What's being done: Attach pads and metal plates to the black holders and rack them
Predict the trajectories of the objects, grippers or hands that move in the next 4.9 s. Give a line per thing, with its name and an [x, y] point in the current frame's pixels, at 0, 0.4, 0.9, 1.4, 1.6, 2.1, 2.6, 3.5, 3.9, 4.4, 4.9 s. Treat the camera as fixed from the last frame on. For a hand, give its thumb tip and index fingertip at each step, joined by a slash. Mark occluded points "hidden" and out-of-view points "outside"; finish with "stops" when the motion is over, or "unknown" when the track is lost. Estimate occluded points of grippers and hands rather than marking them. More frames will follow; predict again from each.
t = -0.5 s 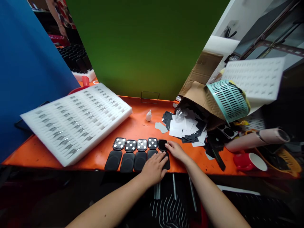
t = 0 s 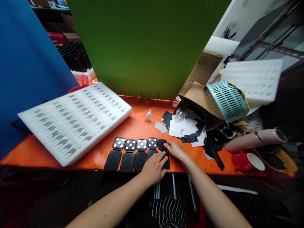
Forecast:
black square pad: hidden hidden hidden [158, 125] [157, 124] [156, 142] [152, 143] stops
left hand: [167, 171]/[169, 158] [167, 171]/[169, 157] [167, 171]/[168, 158] [167, 172]/[169, 158] [166, 172]/[169, 158] [156, 166]/[158, 156] stops
right hand: [165, 144]/[167, 148] [163, 143]/[167, 145] [163, 152]/[160, 148] [157, 128]/[157, 124] [158, 124]/[158, 125] [158, 141]/[160, 144] [155, 141]/[156, 145] [154, 140]/[156, 145] [154, 140]/[156, 143] [151, 142]/[155, 141] [153, 143]/[151, 141]

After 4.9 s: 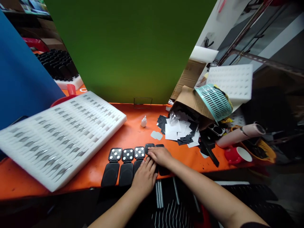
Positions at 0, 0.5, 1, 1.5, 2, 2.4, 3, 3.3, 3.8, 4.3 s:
black square pad: [159, 136] [159, 137] [140, 154] stops
black square pad: [155, 134] [155, 134] [155, 134] [155, 134] [155, 134] [155, 134] [154, 136] [154, 136] [146, 145] [127, 157]
left hand: [157, 174]/[158, 162] [146, 178]/[149, 168] [145, 179]/[145, 165] [144, 178]/[144, 165] [145, 178]/[144, 165] [144, 179]/[145, 166] [142, 182]/[143, 168] [129, 185]/[133, 173] [130, 181]/[133, 170] [130, 181]/[132, 168]
right hand: [152, 150]/[149, 148] [159, 138]/[159, 140] [143, 151]/[145, 155] [143, 150]/[145, 154] [141, 151]/[145, 150] [140, 162]/[136, 158] [153, 138]/[156, 136] [156, 137]/[155, 136] [149, 145]/[149, 146] [131, 154]/[132, 158]

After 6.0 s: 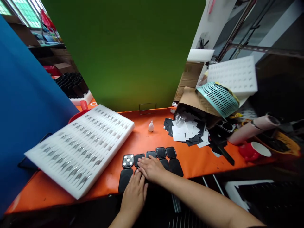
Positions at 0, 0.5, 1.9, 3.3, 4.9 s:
left hand: [145, 185]/[145, 172] [139, 178]/[138, 170] [118, 168]/[117, 161] [119, 167]/[118, 163] [169, 131]/[170, 132]
right hand: [139, 170]/[136, 165] [170, 158]/[166, 155] [173, 133]/[170, 132] [171, 129]/[168, 127] [171, 129]/[171, 130]

